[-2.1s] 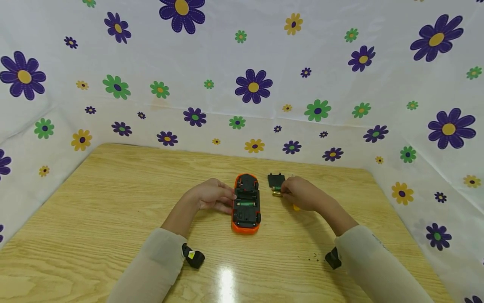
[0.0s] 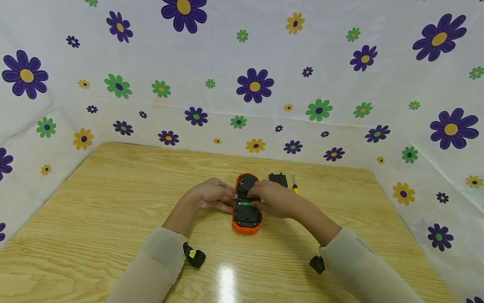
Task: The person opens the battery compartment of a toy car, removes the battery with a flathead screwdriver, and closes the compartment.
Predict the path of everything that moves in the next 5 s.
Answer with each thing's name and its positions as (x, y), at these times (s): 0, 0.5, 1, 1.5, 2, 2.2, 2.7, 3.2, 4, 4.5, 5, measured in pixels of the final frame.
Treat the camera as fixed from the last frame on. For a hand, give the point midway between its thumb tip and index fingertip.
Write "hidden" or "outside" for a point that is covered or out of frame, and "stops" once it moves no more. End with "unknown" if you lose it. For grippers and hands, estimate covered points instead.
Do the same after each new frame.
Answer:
green AA battery: (246, 204) (245, 204) (246, 202) (254, 197) (268, 195) (272, 195) (279, 195) stops
right hand: (251, 202) (248, 203) (249, 202) (257, 197) (271, 195) (275, 195) (282, 196) (282, 199) (282, 200) (283, 199) (282, 188)

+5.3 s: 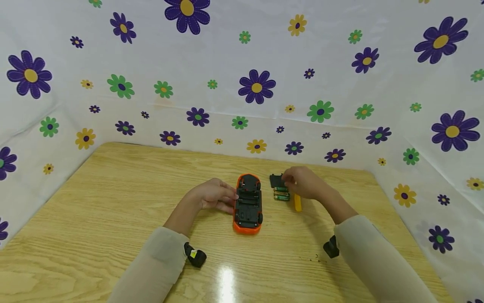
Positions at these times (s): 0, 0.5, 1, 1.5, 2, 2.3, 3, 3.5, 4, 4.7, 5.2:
black battery cover: (277, 180) (277, 180) (278, 180) (277, 180) (277, 180) (277, 179) (282, 178) (281, 173) (273, 171) (264, 185) (256, 194)
right hand: (284, 182) (282, 172) (281, 173) (280, 175) (280, 177) (280, 175) (286, 172) (288, 167) (282, 166) (271, 178) (263, 185)

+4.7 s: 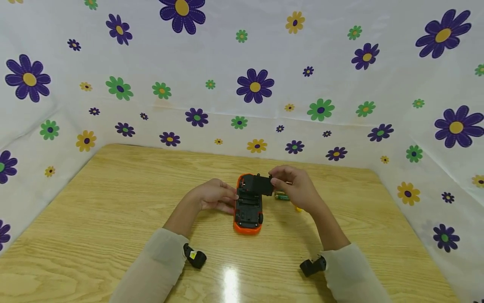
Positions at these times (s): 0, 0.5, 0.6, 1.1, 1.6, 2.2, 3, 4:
black battery cover: (262, 185) (254, 194) (253, 194) stops
right hand: (270, 178) (263, 185) stops

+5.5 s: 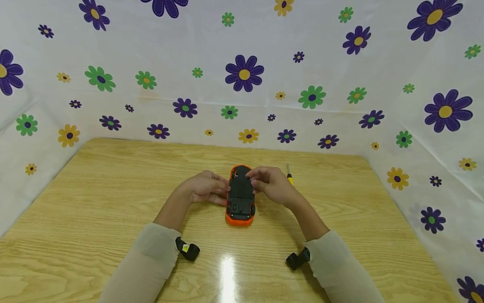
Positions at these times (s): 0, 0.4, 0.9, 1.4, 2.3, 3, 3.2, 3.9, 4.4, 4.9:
right hand: (250, 180) (249, 182) (249, 184) (249, 185) (248, 186) (245, 185) (242, 184) stops

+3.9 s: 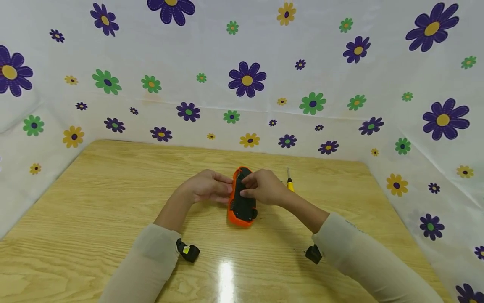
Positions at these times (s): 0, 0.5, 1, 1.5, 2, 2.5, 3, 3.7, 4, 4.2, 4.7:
left hand: (234, 185) (236, 186) (238, 183) (243, 178) (233, 181) (236, 186) (242, 184) (238, 179) stops
right hand: (242, 187) (242, 186) (244, 184) (250, 185) stops

